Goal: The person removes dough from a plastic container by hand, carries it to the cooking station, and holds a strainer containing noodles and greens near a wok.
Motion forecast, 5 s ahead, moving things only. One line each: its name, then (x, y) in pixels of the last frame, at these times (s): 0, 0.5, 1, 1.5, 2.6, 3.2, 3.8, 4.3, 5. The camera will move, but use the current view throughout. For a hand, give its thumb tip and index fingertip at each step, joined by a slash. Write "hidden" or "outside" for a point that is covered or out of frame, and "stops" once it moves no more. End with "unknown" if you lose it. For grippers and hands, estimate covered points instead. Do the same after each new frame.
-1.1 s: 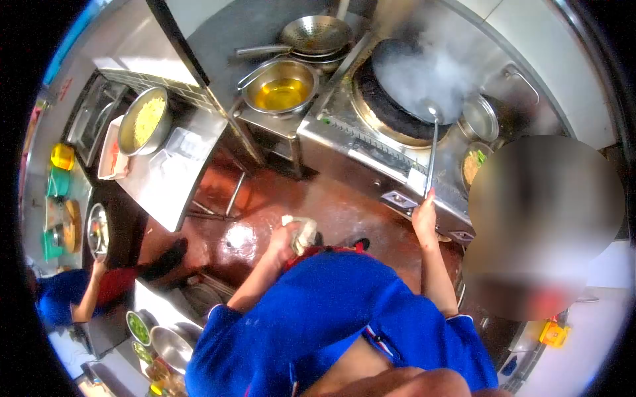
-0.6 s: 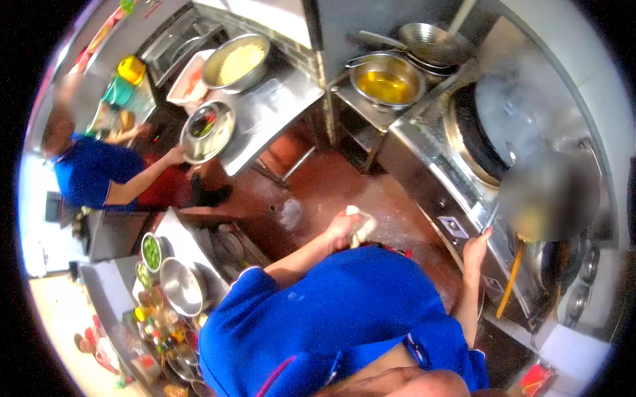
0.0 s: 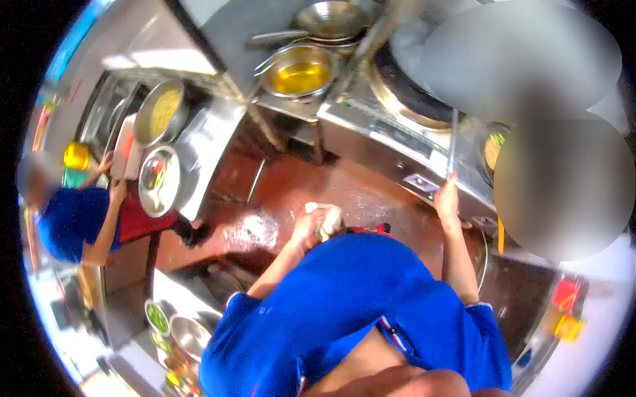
black wok: (422, 58) (422, 58) (422, 58) (422, 58) (431, 48) outside (389, 6) (420, 84) (386, 86)
long-handled metal ladle: (454, 139) (455, 137) (455, 134) (463, 128) (466, 26) outside outside (471, 65) (301, 87)
white cloth: (328, 220) (336, 210) (375, 186) (420, 128) (405, 81) (359, 48) (371, 67) (386, 147) (273, 188)
left hand: (326, 212)/(330, 209) (331, 202)/(341, 202) (370, 180)/(379, 182) (416, 111)/(424, 116) (406, 69)/(406, 70) (353, 33)/(355, 33) (368, 54)/(375, 54) (390, 141)/(391, 136) (276, 177)/(280, 179)
right hand: (444, 190)/(456, 172) (444, 191)/(456, 173) (446, 192)/(458, 176) (461, 189)/(470, 172) (494, 48)/(488, 41) outside (473, 2)/outside (485, 122)/(489, 99) (308, 116)/(322, 105)

